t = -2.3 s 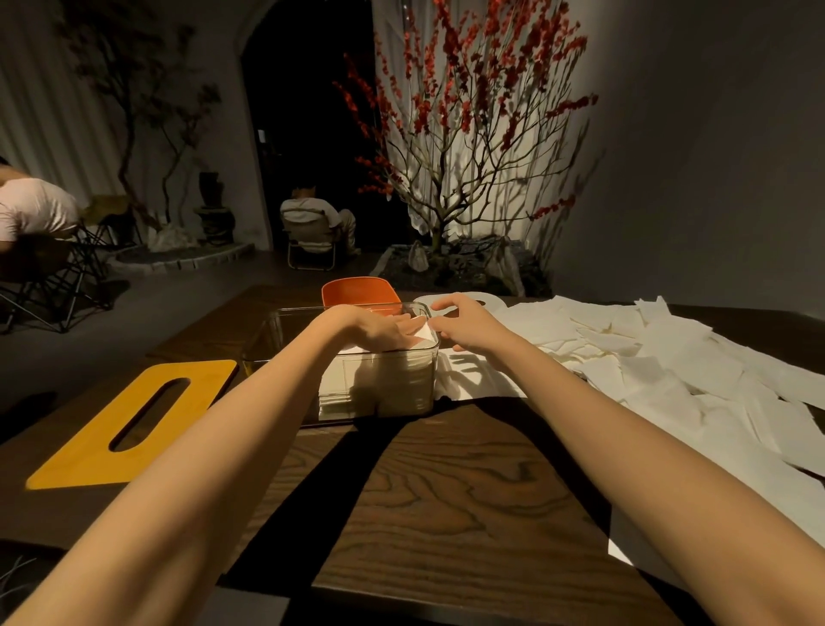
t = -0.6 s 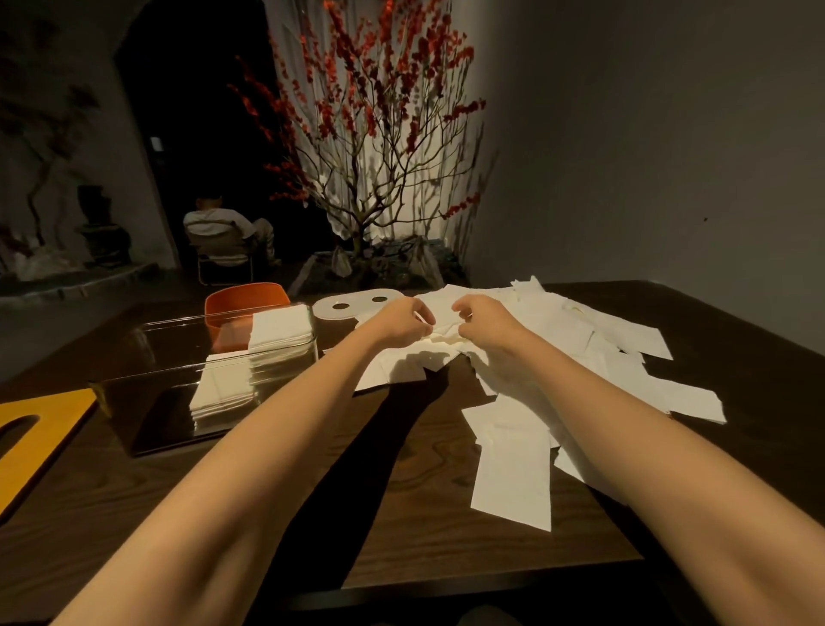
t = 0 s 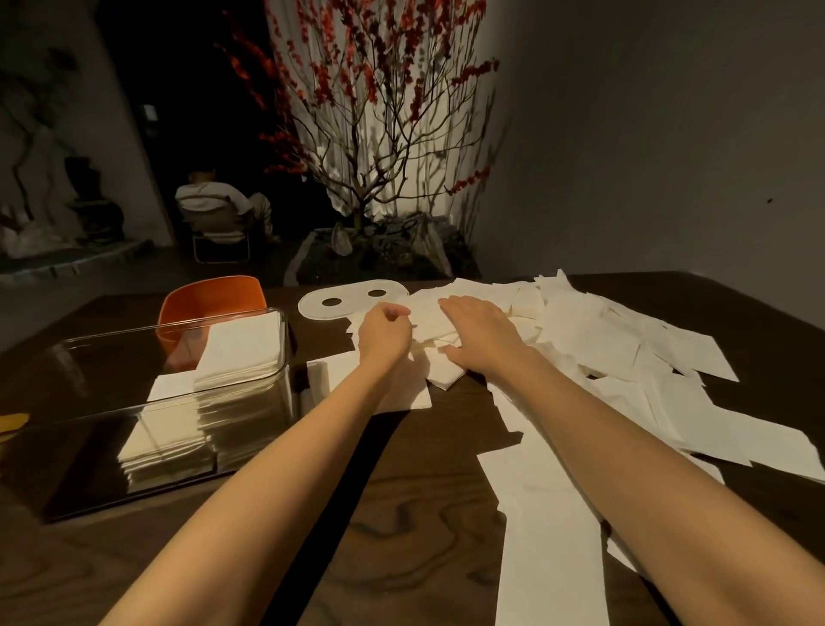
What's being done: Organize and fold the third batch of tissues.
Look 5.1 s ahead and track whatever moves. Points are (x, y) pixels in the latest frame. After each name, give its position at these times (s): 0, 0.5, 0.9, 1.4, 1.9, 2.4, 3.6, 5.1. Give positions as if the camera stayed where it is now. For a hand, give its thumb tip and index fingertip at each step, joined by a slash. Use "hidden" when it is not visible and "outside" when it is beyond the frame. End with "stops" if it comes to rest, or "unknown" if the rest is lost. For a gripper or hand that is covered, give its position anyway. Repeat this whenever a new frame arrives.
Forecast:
stack of white tissues: (431, 323) (423, 318) (419, 330) (416, 366) (425, 346) (433, 360) (458, 355) (459, 347)
left hand: (394, 322)/(407, 311) (386, 311)/(396, 298) (369, 327)/(383, 316) (372, 333)/(383, 322) (376, 322)/(401, 318) (362, 314)/(427, 326) (478, 371)/(441, 319) (488, 374)/(441, 314)
right hand: (440, 341)/(439, 295) (453, 327)/(436, 298) (459, 330)/(440, 303) (429, 387)/(412, 352) (462, 355)/(424, 334) (444, 353)/(435, 340) (456, 331)/(452, 335) (485, 309)/(440, 325)

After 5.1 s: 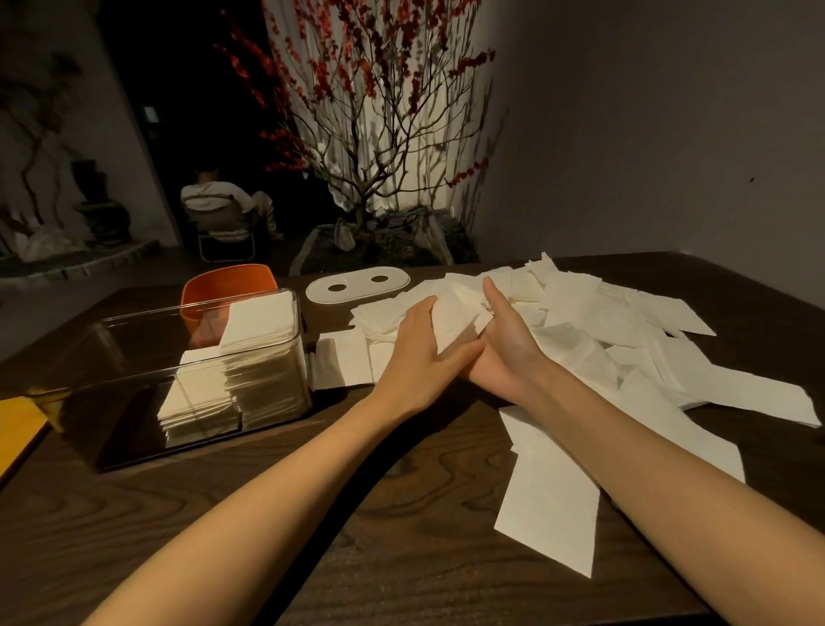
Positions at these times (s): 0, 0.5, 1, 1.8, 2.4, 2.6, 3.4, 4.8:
stack of white tissues: (455, 318) (442, 322) (433, 338) (456, 344) (450, 342) (444, 344) (465, 348) (433, 355)
left hand: (481, 339)/(438, 289) (439, 300)/(459, 308) (405, 301)/(447, 305) (452, 352)/(458, 301) (471, 365)/(451, 299) (433, 337)/(433, 299) (460, 388)/(460, 305) (436, 349)/(453, 336)
right hand: (477, 282)/(437, 299) (478, 286)/(433, 300) (449, 330)/(465, 320) (456, 325)/(449, 313) (459, 335)/(454, 302) (458, 334)/(446, 311) (466, 313)/(459, 309) (450, 311)/(438, 318)

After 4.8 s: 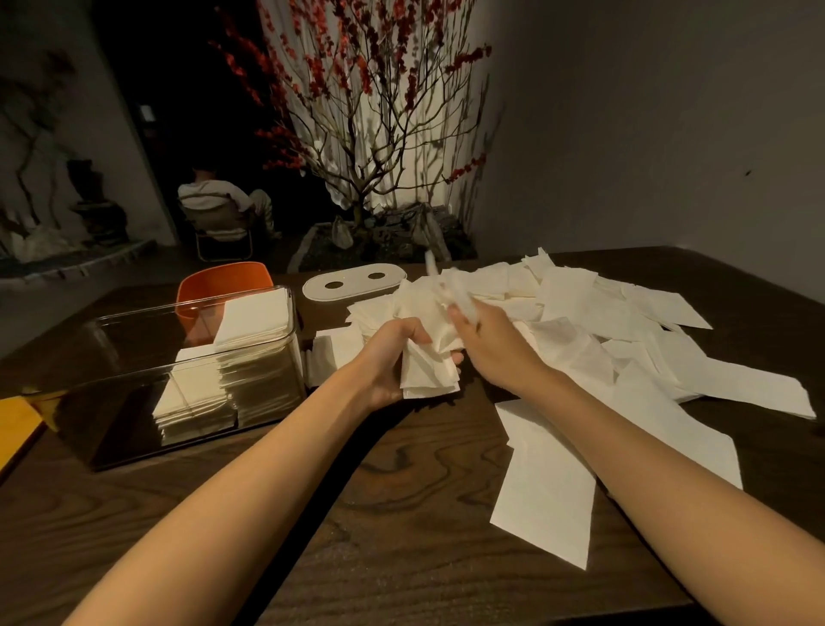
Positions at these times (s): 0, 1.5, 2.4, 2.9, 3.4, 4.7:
stack of white tissues: (429, 351) (410, 350) (424, 349) (442, 353) (439, 345) (442, 355)
left hand: (432, 345)/(449, 332) (415, 338)/(427, 330) (431, 315)/(440, 318) (444, 326)/(459, 327) (420, 304)/(456, 315) (419, 291)/(461, 311)
right hand: (446, 306)/(434, 314) (466, 311)/(450, 313) (462, 298)/(453, 305) (455, 308)/(458, 313) (471, 290)/(469, 290) (438, 309)/(443, 318)

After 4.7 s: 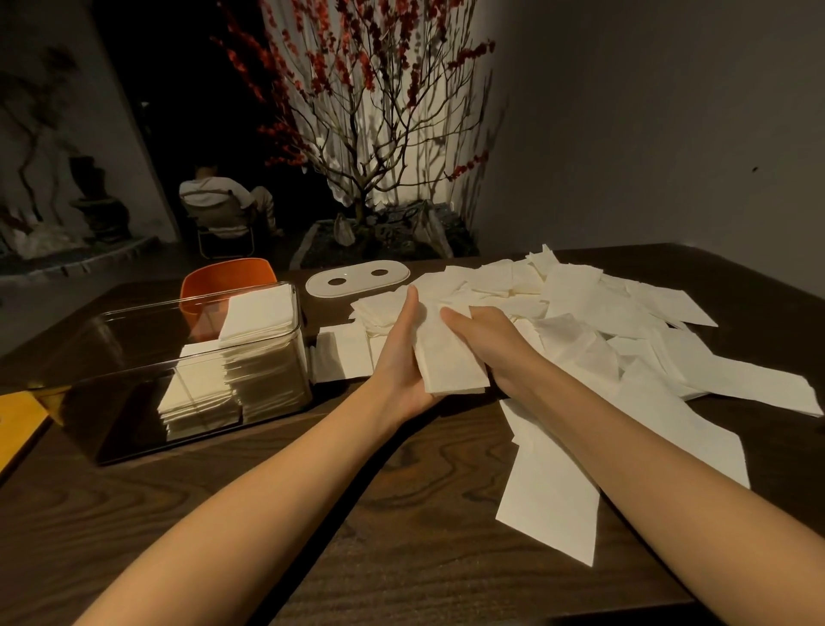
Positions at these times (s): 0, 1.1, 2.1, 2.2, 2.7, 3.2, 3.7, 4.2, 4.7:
stack of white tissues: (446, 351) (419, 343) (431, 341) (432, 340) (461, 361) (466, 366) (461, 362) (457, 349) (443, 346)
few white tissues: hidden (490, 316) (470, 299) (470, 299) (461, 311) (455, 312) (464, 305) hidden hidden
left hand: (424, 287)/(466, 308) (422, 308)/(429, 311) (427, 314)/(435, 316) (428, 314)/(429, 317) (466, 308)/(481, 324) (461, 285)/(494, 312) (449, 285)/(481, 310) (461, 309)/(477, 316) (440, 305)/(452, 316)
right hand: (443, 305)/(447, 315) (489, 326)/(492, 307) (503, 272)/(489, 280) (503, 277)/(490, 279) (480, 289)/(464, 293) (455, 306)/(456, 274) (477, 286)/(467, 281) (464, 307)/(458, 317) (496, 353)/(491, 312)

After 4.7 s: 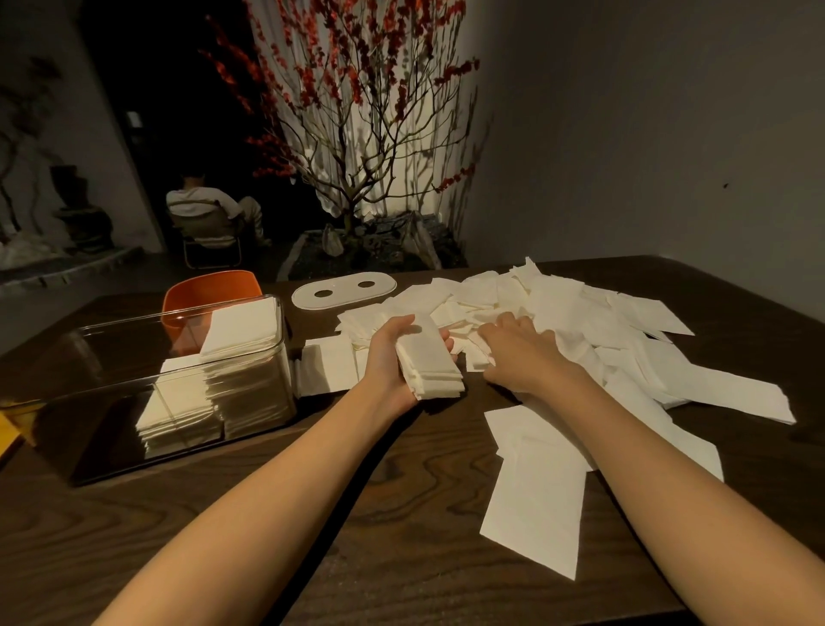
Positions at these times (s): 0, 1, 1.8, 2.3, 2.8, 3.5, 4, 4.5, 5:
stack of white tissues: (428, 359) (420, 354) (420, 363) (429, 369) (429, 369) (421, 393) (423, 406) (419, 402) (422, 392)
loose bunch of white tissues: (482, 341) (475, 325) (476, 365) (497, 381) (502, 384) (486, 380) (472, 377) (474, 371) (473, 362)
left hand: (424, 318)/(437, 329) (416, 318)/(426, 325) (418, 318)/(442, 320) (423, 321)/(442, 331) (420, 316)/(430, 330) (455, 328)/(469, 338) (466, 373)/(469, 352) (456, 353)/(461, 341) (444, 355)/(460, 344)
right hand: (481, 366)/(476, 324) (481, 288)/(490, 281) (469, 348)/(466, 336) (459, 328)/(472, 343) (459, 331)/(481, 335) (455, 323)/(455, 320) (448, 323)/(449, 312) (462, 332)/(461, 318) (460, 336)/(469, 327)

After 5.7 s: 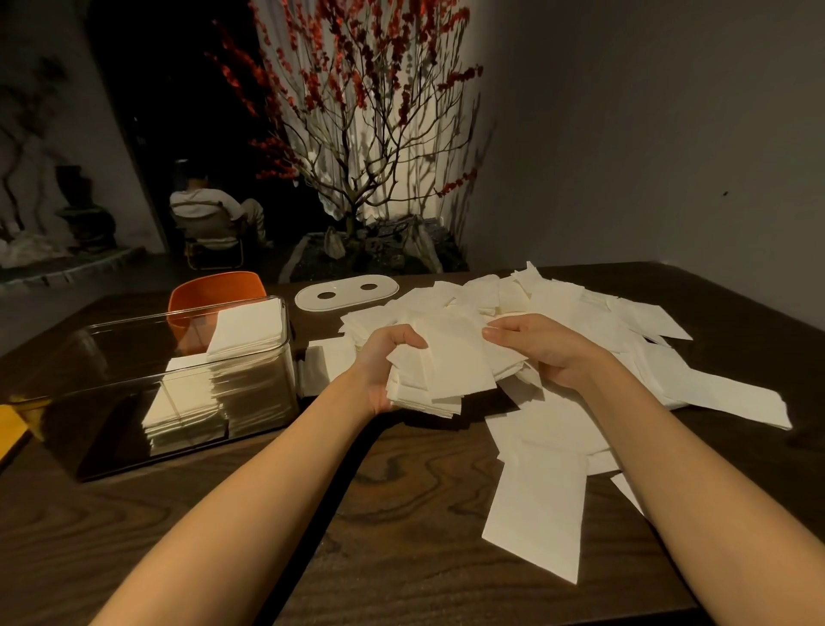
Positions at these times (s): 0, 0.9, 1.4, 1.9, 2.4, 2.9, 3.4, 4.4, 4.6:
stack of white tissues: (423, 382) (421, 361) (427, 356) (443, 360) (441, 366) (440, 357) (444, 365) stops
loose bunch of white tissues: (467, 351) (483, 328) (474, 318) (456, 316) (454, 338) (458, 332) (466, 337) (453, 322) (482, 302)
left hand: (435, 344)/(448, 334) (420, 327)/(425, 322) (438, 327)/(436, 321) (442, 330)/(459, 331) (438, 327)/(464, 323) (439, 348)/(462, 319) (447, 316)/(467, 314) (427, 304)/(461, 316) (428, 306)/(446, 328)
right hand: (481, 333)/(476, 332) (496, 307)/(495, 302) (486, 295)/(492, 280) (456, 327)/(462, 311) (425, 337)/(441, 309) (438, 335)/(450, 308) (448, 309)/(453, 304) (455, 314)/(462, 294) (497, 295)/(508, 284)

